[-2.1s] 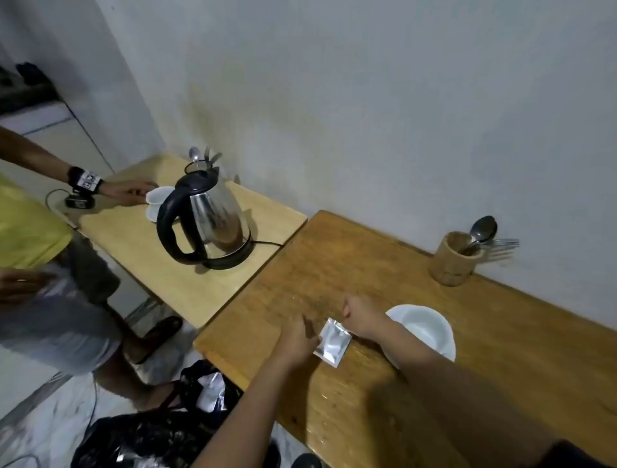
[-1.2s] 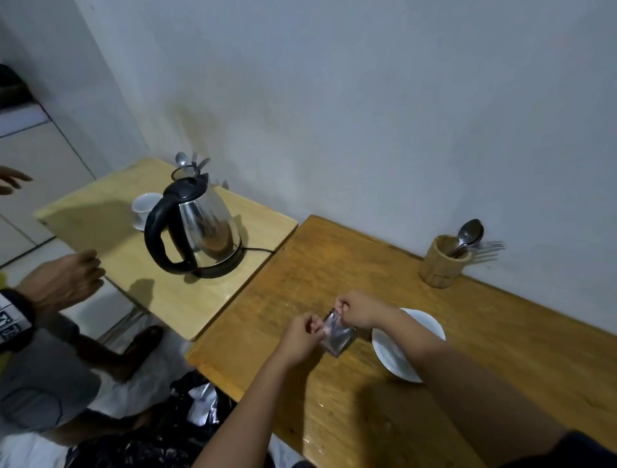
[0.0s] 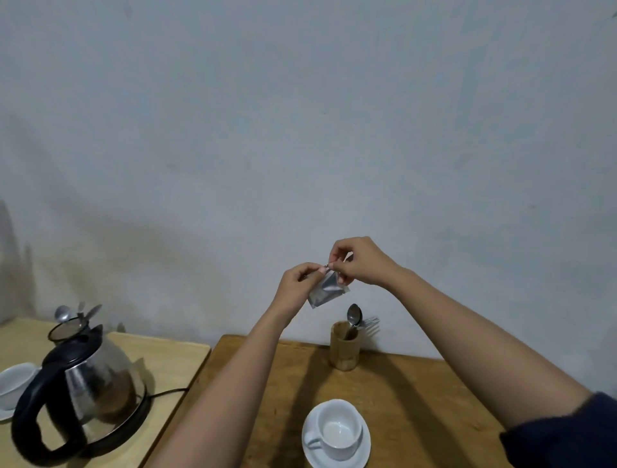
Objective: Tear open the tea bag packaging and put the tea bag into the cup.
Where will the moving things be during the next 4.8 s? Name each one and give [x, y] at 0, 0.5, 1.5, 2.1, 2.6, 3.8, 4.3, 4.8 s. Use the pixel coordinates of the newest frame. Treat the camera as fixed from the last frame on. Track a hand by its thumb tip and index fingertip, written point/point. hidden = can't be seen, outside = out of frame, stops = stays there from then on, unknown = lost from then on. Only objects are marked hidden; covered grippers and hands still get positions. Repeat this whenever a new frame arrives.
silver foil sachet: [327, 289] [312, 295] [220, 316] [206, 382] [264, 350] [344, 410] [340, 409] [339, 412]
narrow silver foil strip: hidden hidden [259, 355] outside stops
left hand: [323, 268]/[329, 270] [308, 276]/[314, 278] [209, 302]/[215, 305] [196, 367]/[203, 368] [257, 331]/[261, 332] [336, 399]/[341, 405] [329, 412]/[322, 411] [333, 399]/[336, 403]
right hand: [336, 265]/[335, 268] [319, 272]/[316, 277] [268, 340]/[264, 342] [276, 464]/[268, 461] [266, 373]/[273, 362] [354, 396]/[351, 402] [351, 399]/[350, 402] [350, 403]/[350, 405]

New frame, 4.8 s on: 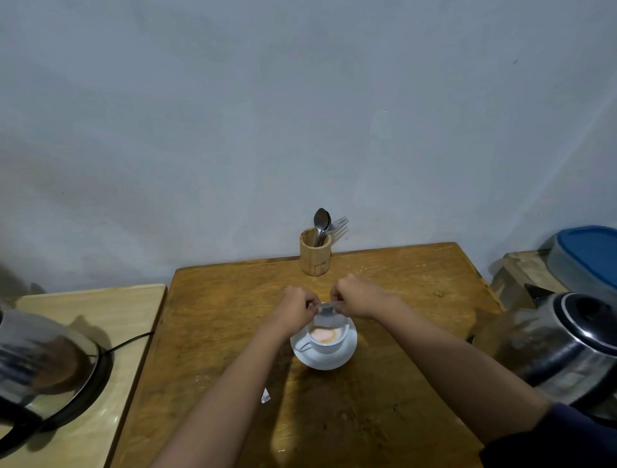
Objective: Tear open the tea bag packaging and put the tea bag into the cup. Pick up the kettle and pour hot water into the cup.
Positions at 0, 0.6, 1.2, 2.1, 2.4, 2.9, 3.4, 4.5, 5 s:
silver foil sachet: [329, 317] [330, 316] [320, 319] [254, 407] [256, 419] [275, 425] [283, 416] stops
steel electric kettle with black handle: [554, 352] [554, 352] [554, 352] [554, 352] [554, 352] [554, 352] [554, 352] [550, 351] [460, 317]
left hand: [318, 306]/[322, 308] [318, 304]/[323, 302] [310, 300]/[313, 298] [254, 387]/[255, 375] [258, 400]/[256, 375] [269, 406]/[258, 378] [305, 333]/[303, 329] [303, 334]/[306, 338] [303, 332]/[308, 338]
right hand: [337, 306]/[336, 307] [339, 303]/[338, 307] [326, 309]/[329, 313] [267, 389]/[260, 389] [267, 408]/[260, 395] [323, 404]/[309, 381] outside outside [529, 263]/[532, 295]

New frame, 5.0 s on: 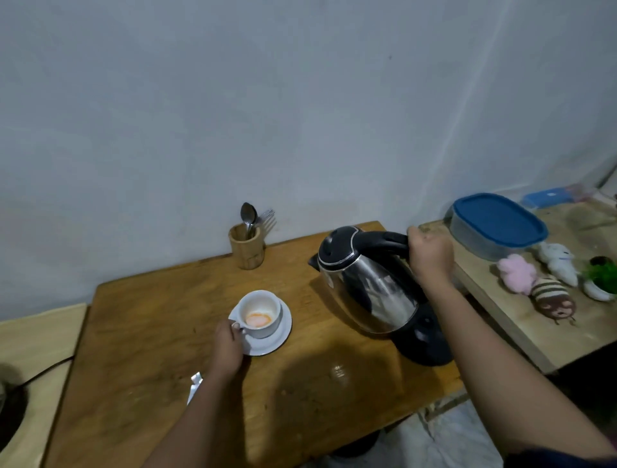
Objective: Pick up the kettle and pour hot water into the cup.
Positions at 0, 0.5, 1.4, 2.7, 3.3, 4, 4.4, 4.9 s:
steel electric kettle with black handle: [369, 283] [324, 286] [308, 270] [313, 269] [313, 266] [315, 268] [316, 269] [320, 271]
right hand: [412, 228]/[415, 253] [320, 223]/[333, 239] [275, 220]/[293, 234] [273, 221]/[290, 237] [276, 218]/[293, 235] [275, 221]/[291, 237] [275, 222]/[290, 237] [281, 222]/[296, 237]

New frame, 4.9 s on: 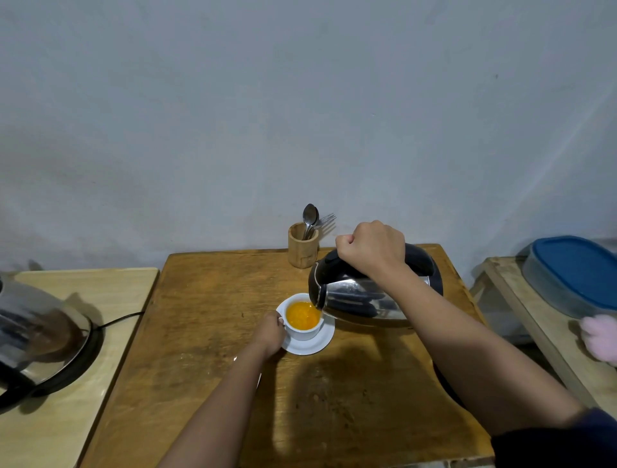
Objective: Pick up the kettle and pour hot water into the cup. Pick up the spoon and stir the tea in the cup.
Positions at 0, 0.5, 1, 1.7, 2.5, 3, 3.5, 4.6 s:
steel electric kettle with black handle: [375, 288] [380, 302] [469, 320] [511, 349] [511, 359] [508, 339] stops
metal spoon: [308, 226] [308, 226] [308, 226] [308, 226] [308, 226] [308, 226] [307, 224] [302, 202]
right hand: [347, 232]/[361, 250] [403, 238]/[413, 260] [565, 314]/[546, 322] outside/[592, 384] outside/[594, 368] [375, 256]/[371, 261] [308, 229]/[311, 232] [304, 211]/[305, 214]

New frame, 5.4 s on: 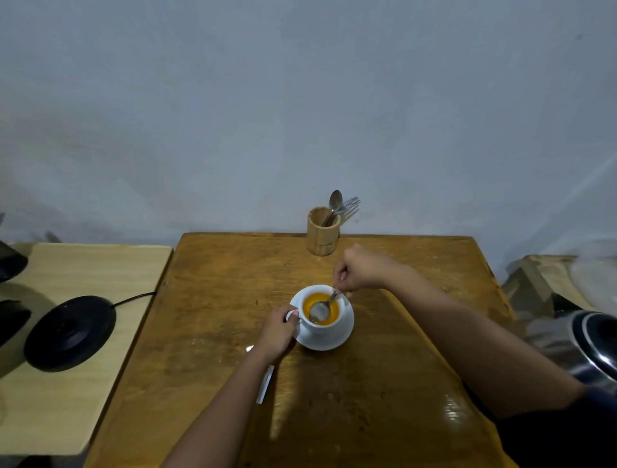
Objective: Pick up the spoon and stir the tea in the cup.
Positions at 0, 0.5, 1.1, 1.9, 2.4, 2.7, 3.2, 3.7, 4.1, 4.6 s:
metal spoon: [332, 299] [321, 294] [328, 293] [323, 297] [317, 303] [322, 299] [314, 305] [326, 307] [315, 302] [324, 301]
right hand: [340, 285]/[337, 290] [319, 284]/[317, 288] [321, 275]/[322, 280] [320, 285]/[319, 289] [315, 295]/[316, 298] [322, 294]/[322, 294] [315, 300]/[320, 304] [324, 298]/[328, 306] [318, 299]/[317, 297] [321, 292]/[320, 293]

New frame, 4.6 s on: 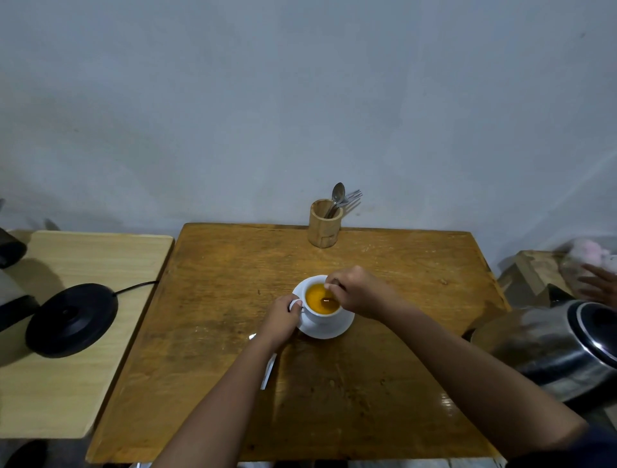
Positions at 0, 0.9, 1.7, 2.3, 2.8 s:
metal spoon: [328, 290] [328, 293] [339, 283] [358, 277] [401, 299]
right hand: [325, 281]/[324, 282] [325, 285]/[326, 291] [350, 279]/[345, 280] [382, 264]/[377, 268] [432, 312]/[423, 313]

